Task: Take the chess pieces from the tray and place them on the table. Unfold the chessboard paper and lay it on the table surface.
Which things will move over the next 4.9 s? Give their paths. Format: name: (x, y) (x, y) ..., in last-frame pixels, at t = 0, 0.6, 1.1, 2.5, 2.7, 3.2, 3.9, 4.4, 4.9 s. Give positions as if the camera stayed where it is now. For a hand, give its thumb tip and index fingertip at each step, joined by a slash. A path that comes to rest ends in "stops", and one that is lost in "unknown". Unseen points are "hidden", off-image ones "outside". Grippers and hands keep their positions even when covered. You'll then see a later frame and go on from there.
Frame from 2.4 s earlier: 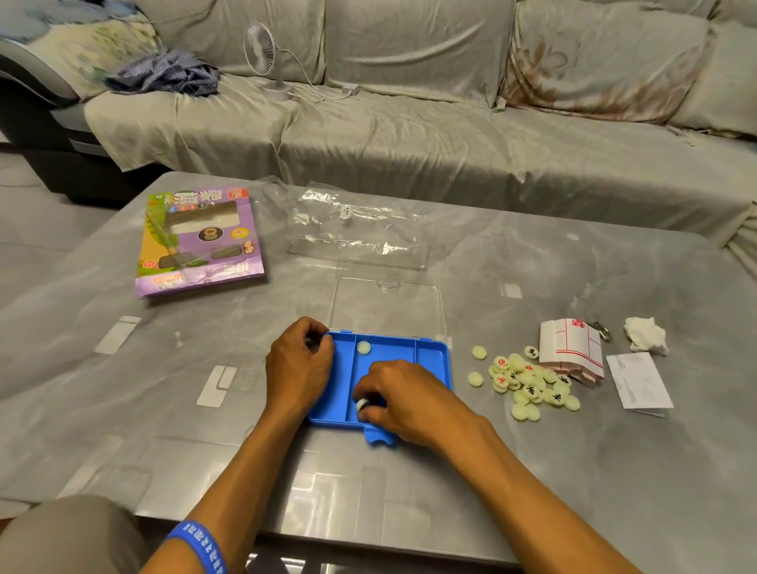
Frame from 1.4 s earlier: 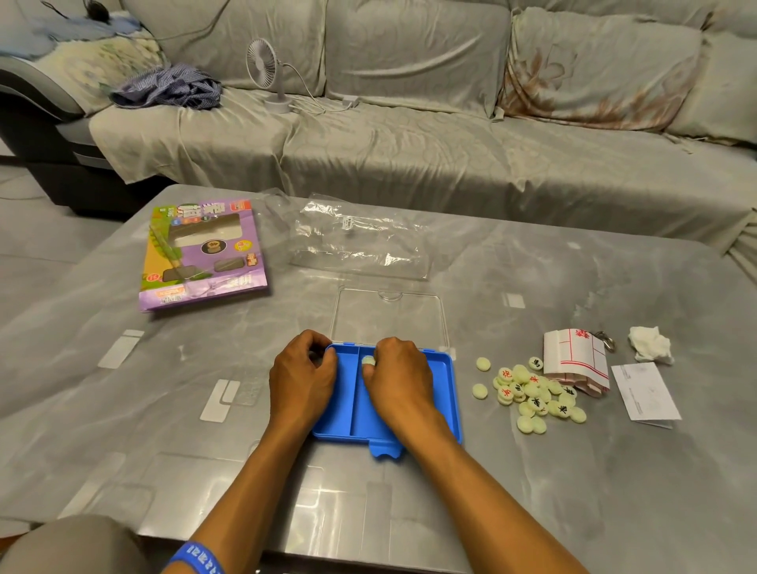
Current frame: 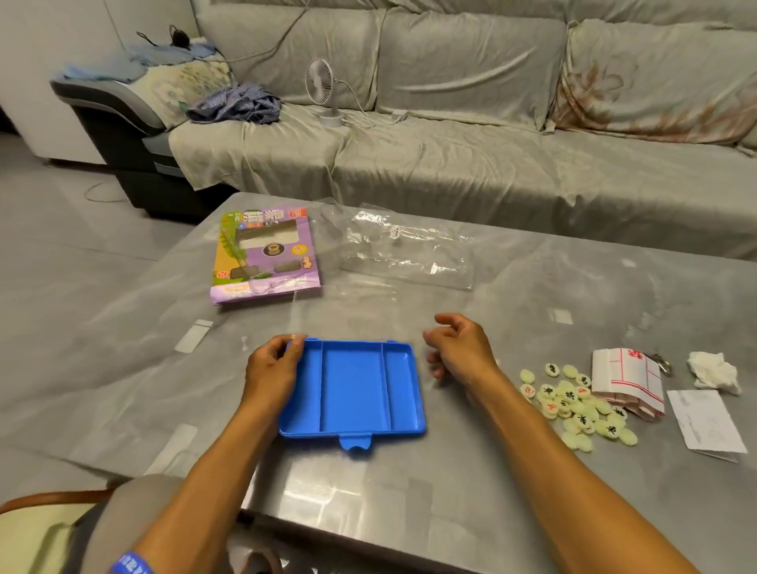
blue plastic tray with clear lid: (352, 389) (229, 363) (233, 360) (271, 351) (268, 354) (217, 351) (223, 357) stops
white chessboard sheet with red grid: (628, 381) (628, 381) (628, 381) (628, 381) (628, 381) (628, 381) (632, 353) (476, 385) (529, 391)
left hand: (291, 330)/(302, 335) (153, 379)/(152, 369) (167, 390)/(153, 380) (280, 373)/(271, 343) (288, 373)/(272, 347) (250, 387)/(244, 343) (459, 416)/(450, 373) (462, 389)/(470, 377) (473, 400)/(483, 407)
right hand: (427, 334)/(431, 321) (411, 364)/(404, 355) (418, 373)/(411, 364) (301, 363)/(306, 338) (298, 373)/(294, 341) (389, 389)/(377, 367) (684, 353)/(663, 349) (472, 356)/(463, 369) (549, 357)/(540, 359)

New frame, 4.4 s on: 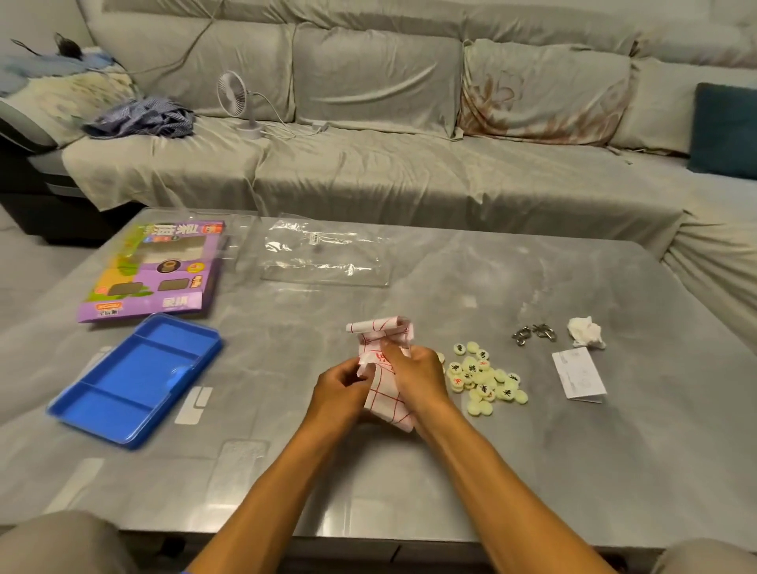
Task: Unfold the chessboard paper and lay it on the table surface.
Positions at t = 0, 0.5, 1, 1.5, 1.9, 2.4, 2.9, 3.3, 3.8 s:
white chessboard sheet with red grid: (386, 369) (436, 369) (378, 357) (368, 326) (357, 337) (377, 355) (365, 381) (349, 309) (342, 354)
left hand: (375, 375)/(382, 363) (388, 385)/(398, 389) (353, 343)/(347, 347) (349, 353)/(359, 360) (380, 339)/(374, 344) (354, 353)/(333, 343) (315, 337)/(314, 327) (250, 309)/(252, 302) (250, 363)/(255, 353)
right hand: (384, 344)/(379, 358) (456, 338)/(448, 340) (381, 337)/(396, 355) (381, 311)/(388, 339) (361, 319)/(372, 346) (409, 307)/(393, 322) (407, 327)/(409, 348) (446, 291)/(437, 294) (447, 375)/(434, 371)

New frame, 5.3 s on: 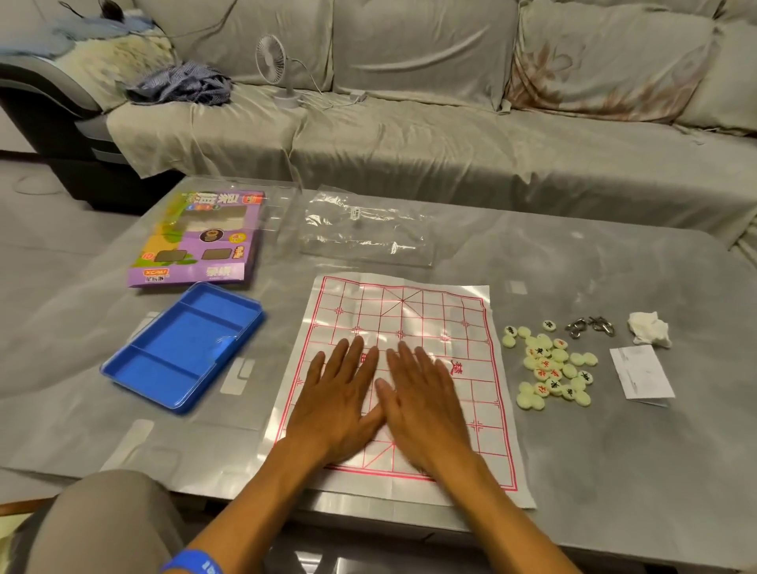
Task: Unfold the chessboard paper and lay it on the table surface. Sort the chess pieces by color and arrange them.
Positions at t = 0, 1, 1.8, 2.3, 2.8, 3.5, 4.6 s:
white chessboard sheet with red grid: (399, 376) (392, 381) (384, 373) stops
folded white paper leaflet: (641, 373) (641, 373) (641, 373) (642, 368) (673, 363) stops
metal wire puzzle rings: (589, 327) (589, 327) (589, 327) (589, 327) (607, 321) (632, 319) (632, 319)
pale chess disc with black character: (549, 324) (549, 324) (549, 324) (549, 324) (549, 324) (546, 303) (546, 303)
pale chess disc with black character: (511, 330) (511, 330) (511, 330) (511, 330) (511, 330) (512, 325) (525, 306)
left hand: (390, 397)/(376, 342) (418, 364)/(404, 322) (359, 379)/(338, 332) (536, 381)/(526, 348) (555, 391)/(544, 361) (516, 327)/(510, 321) (525, 336)/(517, 329)
right hand: (380, 381)/(394, 339) (402, 326)/(415, 300) (426, 413)/(425, 371) (632, 382)/(621, 371) (579, 337)/(568, 318) (538, 320)/(534, 305) (543, 327)/(529, 315)

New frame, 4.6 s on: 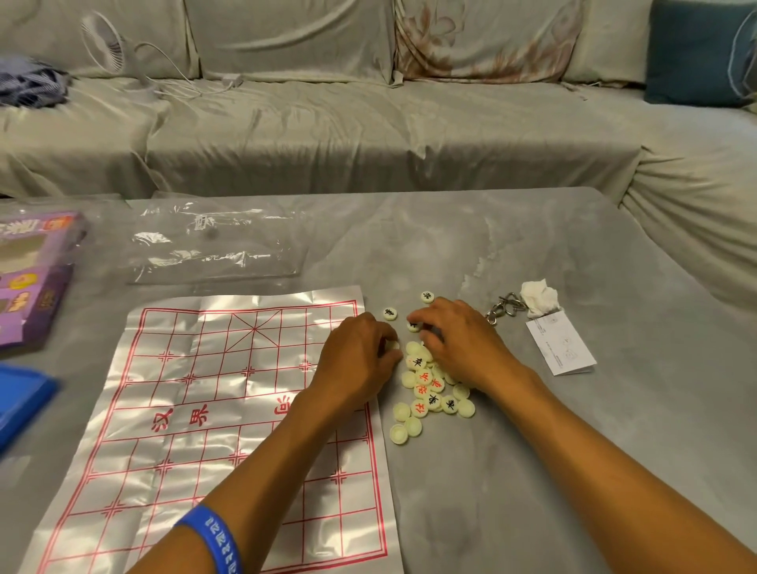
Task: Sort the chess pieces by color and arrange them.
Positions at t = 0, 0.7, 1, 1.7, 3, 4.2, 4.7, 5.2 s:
pale chess disc with red character: (396, 346) (409, 314) (428, 315) (451, 336) hidden (485, 434) stops
pale chess disc with red character: hidden hidden hidden hidden (463, 323) (495, 359) (485, 348) (517, 389)
left hand: (402, 342)/(396, 333) (414, 315)/(406, 304) (413, 309)/(410, 306) (393, 347)/(395, 339) (415, 361)/(415, 350) (480, 422)/(478, 404) (436, 392)/(436, 381) (428, 387)/(426, 378)
right hand: (423, 326)/(408, 314) (437, 340)/(426, 337) (437, 340)/(426, 336) (452, 308)/(452, 319) (465, 320)/(458, 315) (485, 415)/(484, 395) (489, 345)/(482, 347) (514, 380)/(512, 387)

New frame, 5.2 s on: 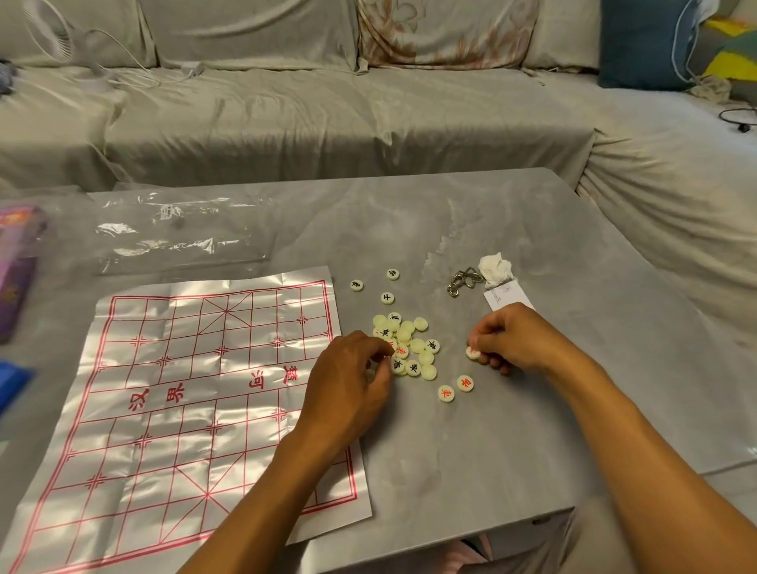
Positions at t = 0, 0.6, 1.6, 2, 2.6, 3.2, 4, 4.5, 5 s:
pale chess disc with black character: (394, 318) (394, 315) (400, 293) stops
pale chess disc with black character: hidden (376, 318) (370, 305) (370, 297) stops
pale chess disc with red character: hidden hidden hidden hidden hidden (383, 315) (416, 418) stops
pale chess disc with black character: hidden hidden hidden hidden hidden (397, 303) (403, 309) (419, 296) (413, 307)
left hand: (392, 354)/(391, 346) (374, 320)/(385, 314) (365, 297)/(367, 299) (367, 285)/(366, 287) (353, 310)/(357, 303) (383, 311)/(380, 307) (430, 406)/(427, 382) (403, 371)/(404, 359) (383, 365)/(381, 358)
right hand: (472, 344)/(470, 351) (414, 300)/(392, 307) (434, 300)/(412, 305) (394, 313)/(392, 305) (387, 311)/(377, 311) (423, 303)/(401, 303) (401, 306)/(406, 302) (425, 287)/(416, 295) (418, 295)/(413, 305)

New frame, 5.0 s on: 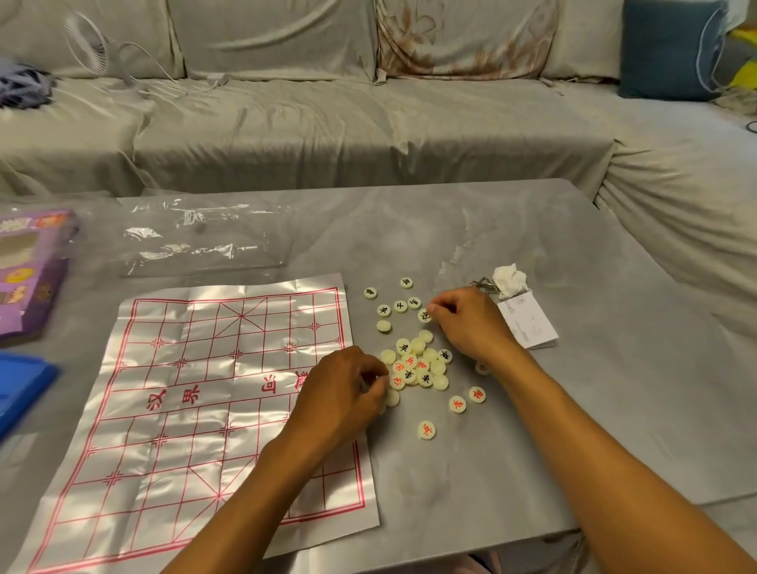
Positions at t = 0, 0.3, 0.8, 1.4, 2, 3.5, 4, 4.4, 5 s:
pale chess disc with red character: hidden hidden (401, 326) (397, 317) (412, 311) (500, 374) (490, 389) stops
pale chess disc with black character: (383, 325) (380, 321) (382, 325) (385, 317) (387, 310) (387, 309) (387, 309) (387, 309) hidden
pale chess disc with black character: hidden hidden hidden hidden (402, 351) (402, 351) (408, 357) (405, 333) (391, 317)
left hand: (393, 372)/(391, 364) (384, 323)/(385, 310) (388, 324)/(391, 323) (394, 323)/(391, 310) (388, 302)/(388, 297) (398, 342)/(403, 336) (412, 353)/(411, 341) (404, 328)/(401, 323) (388, 309)/(384, 306)
right hand: (429, 303)/(425, 312) (430, 295)/(431, 306) (434, 291)/(434, 301) (400, 319)/(398, 312) (410, 307)/(404, 310) (500, 367)/(499, 381) (501, 361)/(496, 365) (463, 331)/(452, 336) (422, 342)/(412, 336)

